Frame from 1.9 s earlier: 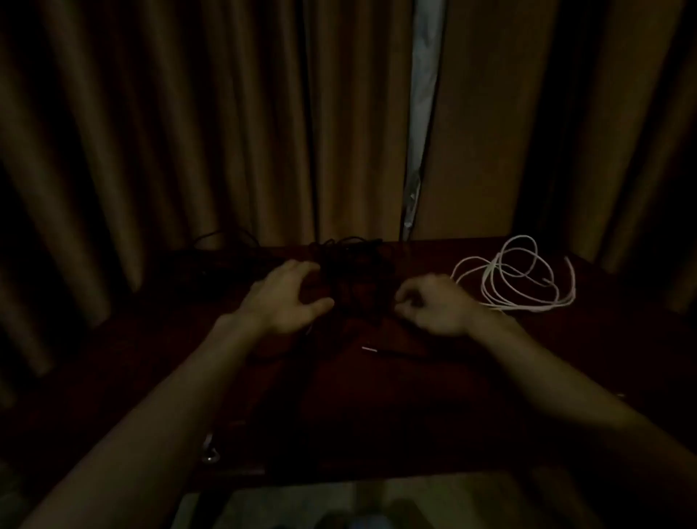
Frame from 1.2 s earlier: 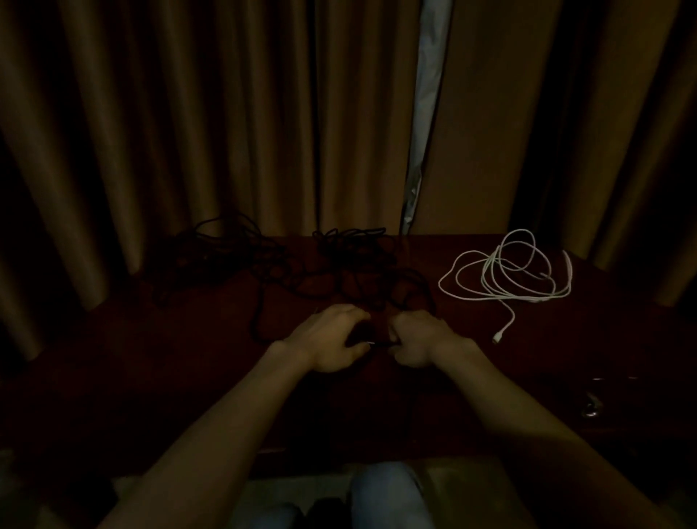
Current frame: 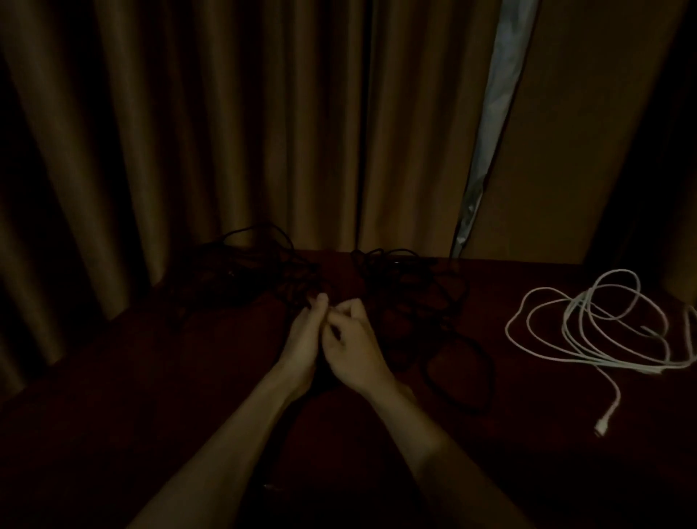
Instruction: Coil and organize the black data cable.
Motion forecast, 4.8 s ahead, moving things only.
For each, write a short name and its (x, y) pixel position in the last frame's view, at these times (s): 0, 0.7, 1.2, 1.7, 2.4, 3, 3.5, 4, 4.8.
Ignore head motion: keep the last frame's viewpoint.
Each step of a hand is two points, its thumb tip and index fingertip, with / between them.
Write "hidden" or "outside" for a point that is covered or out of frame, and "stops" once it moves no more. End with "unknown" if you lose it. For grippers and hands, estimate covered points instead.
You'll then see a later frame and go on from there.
thick black data cable: (338, 344) (316, 357) (321, 345) (319, 344) (323, 344) (305, 343) (284, 342) (318, 341) (302, 337)
left hand: (322, 293)/(348, 307) (269, 286)/(296, 309) (310, 296)/(327, 316) (308, 298)/(319, 314) (331, 311)/(332, 313) (288, 297)/(308, 320) (238, 295)/(255, 309) (315, 309)/(325, 320) (307, 294)/(294, 306)
right hand: (321, 318)/(310, 305) (329, 342)/(331, 353) (337, 330)/(331, 324) (317, 336)/(319, 309) (333, 312)/(326, 319) (311, 346)/(303, 297) (340, 326)/(341, 336) (329, 312)/(323, 324) (324, 324)/(317, 329)

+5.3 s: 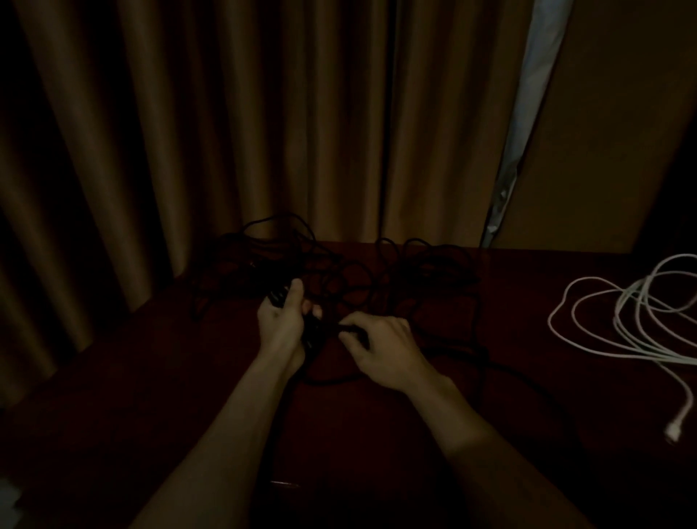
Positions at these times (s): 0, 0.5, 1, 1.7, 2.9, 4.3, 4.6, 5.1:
thick black data cable: (316, 327) (313, 331) (343, 329) (334, 325) (339, 320) (325, 326) (322, 325) (318, 326)
left hand: (301, 279)/(304, 291) (308, 286)/(302, 304) (370, 318)/(365, 320) (350, 295)/(345, 310) (347, 332)/(351, 323) (345, 285)/(351, 308) (335, 286)/(343, 307) (307, 279)/(313, 302)
right hand: (339, 330)/(334, 326) (368, 324)/(359, 319) (359, 301)/(353, 281) (354, 314)/(343, 316) (341, 310)/(347, 293) (344, 315)/(332, 282) (336, 317)/(343, 275) (371, 324)/(359, 310)

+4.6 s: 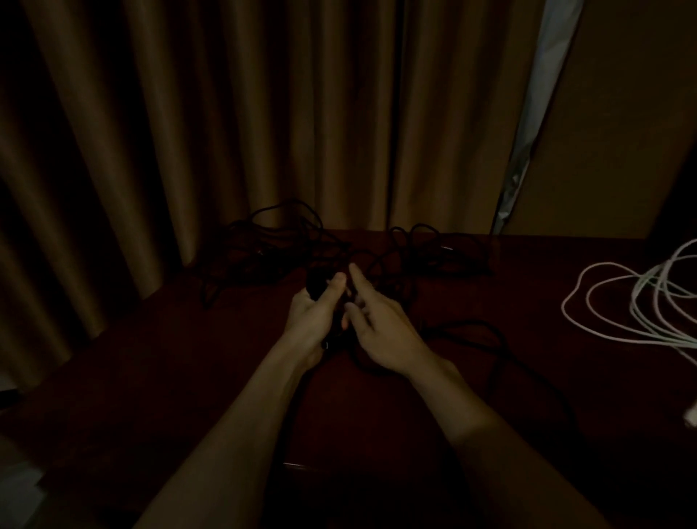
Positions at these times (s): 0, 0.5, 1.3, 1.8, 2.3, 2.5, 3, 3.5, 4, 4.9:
thick black data cable: (332, 311) (328, 312) (350, 302) (338, 299) (329, 295) (330, 294) (324, 301) (320, 304) (317, 279) (328, 224)
thin black cable: (443, 254) (443, 254) (443, 254) (443, 254) (443, 254) (443, 254) (443, 254) (443, 254) (432, 261) (398, 255)
left hand: (345, 272)/(353, 293) (317, 265)/(323, 288) (358, 291)/(355, 312) (341, 288)/(339, 302) (346, 288)/(338, 288) (344, 282)/(339, 296) (351, 283)/(342, 289) (323, 267)/(330, 281) (315, 247)/(323, 258) (341, 188)/(341, 202)
right hand: (346, 303)/(352, 260) (381, 310)/(368, 296) (365, 297)/(370, 281) (383, 303)/(381, 294) (377, 298)/(378, 289) (371, 287)/(366, 278) (336, 312)/(331, 298) (350, 306)/(365, 288) (422, 273)/(428, 277) (383, 210)/(376, 227)

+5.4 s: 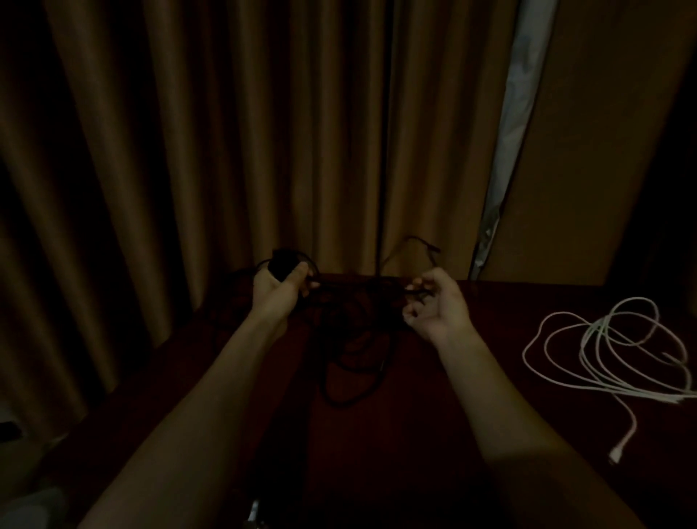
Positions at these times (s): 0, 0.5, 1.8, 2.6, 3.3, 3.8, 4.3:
thick black data cable: (310, 300) (299, 302) (334, 316) (316, 305) (318, 307) (322, 326) (339, 326)
thin black cable: (403, 286) (404, 314) (416, 318) stops
left hand: (302, 264)/(307, 269) (288, 258)/(290, 263) (341, 299)/(344, 306) (314, 275)/(315, 287) (321, 267)/(328, 280) (332, 300)/(329, 306) (351, 316)/(352, 318)
right hand: (417, 278)/(422, 283) (429, 314)/(423, 331) (347, 302)/(344, 313) (357, 298)/(348, 318) (331, 310)/(332, 326) (349, 317)/(357, 338) (350, 304)/(349, 315)

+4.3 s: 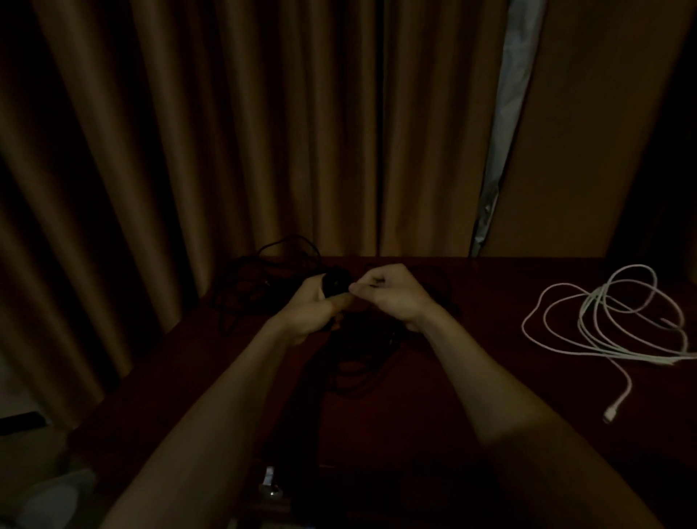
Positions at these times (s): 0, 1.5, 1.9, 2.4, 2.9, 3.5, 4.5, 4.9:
thick black data cable: (341, 303) (333, 318) (336, 310) (344, 311) (343, 317) (337, 311) (335, 310) (339, 316)
left hand: (352, 294)/(353, 295) (343, 316)/(343, 313) (345, 286)/(337, 306) (334, 290)/(354, 283) (350, 312)/(355, 311) (342, 310)/(339, 293) (334, 313)/(325, 306) (335, 302)/(332, 312)
right hand: (351, 282)/(350, 293) (351, 310)/(347, 330) (344, 310)/(338, 324) (346, 308)/(344, 304) (355, 314)/(351, 323) (337, 306)/(335, 305) (328, 310)/(329, 306) (343, 305)/(339, 310)

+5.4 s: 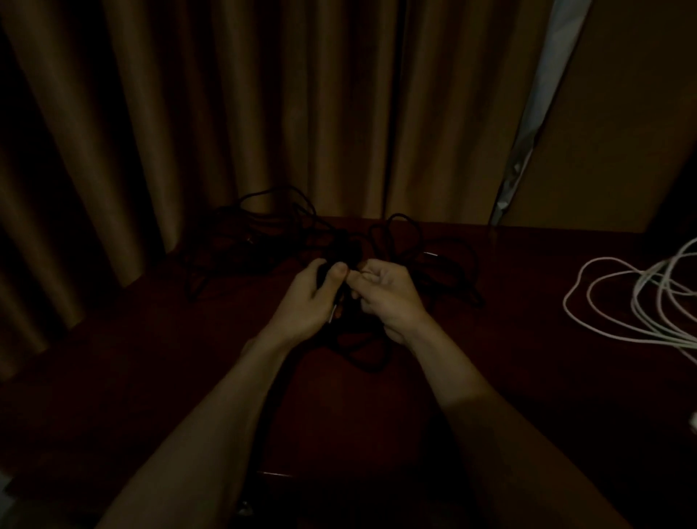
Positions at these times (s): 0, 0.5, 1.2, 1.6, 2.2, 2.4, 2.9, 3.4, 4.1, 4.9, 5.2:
left hand: (341, 260)/(347, 281) (347, 283)/(359, 293) (346, 275)/(338, 254) (352, 275)/(349, 273) (337, 277)/(326, 268) (344, 289)/(326, 272) (344, 283)/(322, 265) (341, 288)/(349, 275) (343, 279)/(318, 267) (347, 281)/(343, 257) (341, 282)/(336, 266)
right hand: (346, 270)/(359, 286) (345, 271)/(357, 285) (329, 260)/(335, 291) (343, 270)/(344, 288) (326, 269)/(329, 291) (328, 283)/(331, 282) (328, 272)/(349, 296) (344, 279)/(341, 281) (330, 269)/(342, 286) (344, 271)/(344, 282) (330, 270)/(326, 265)

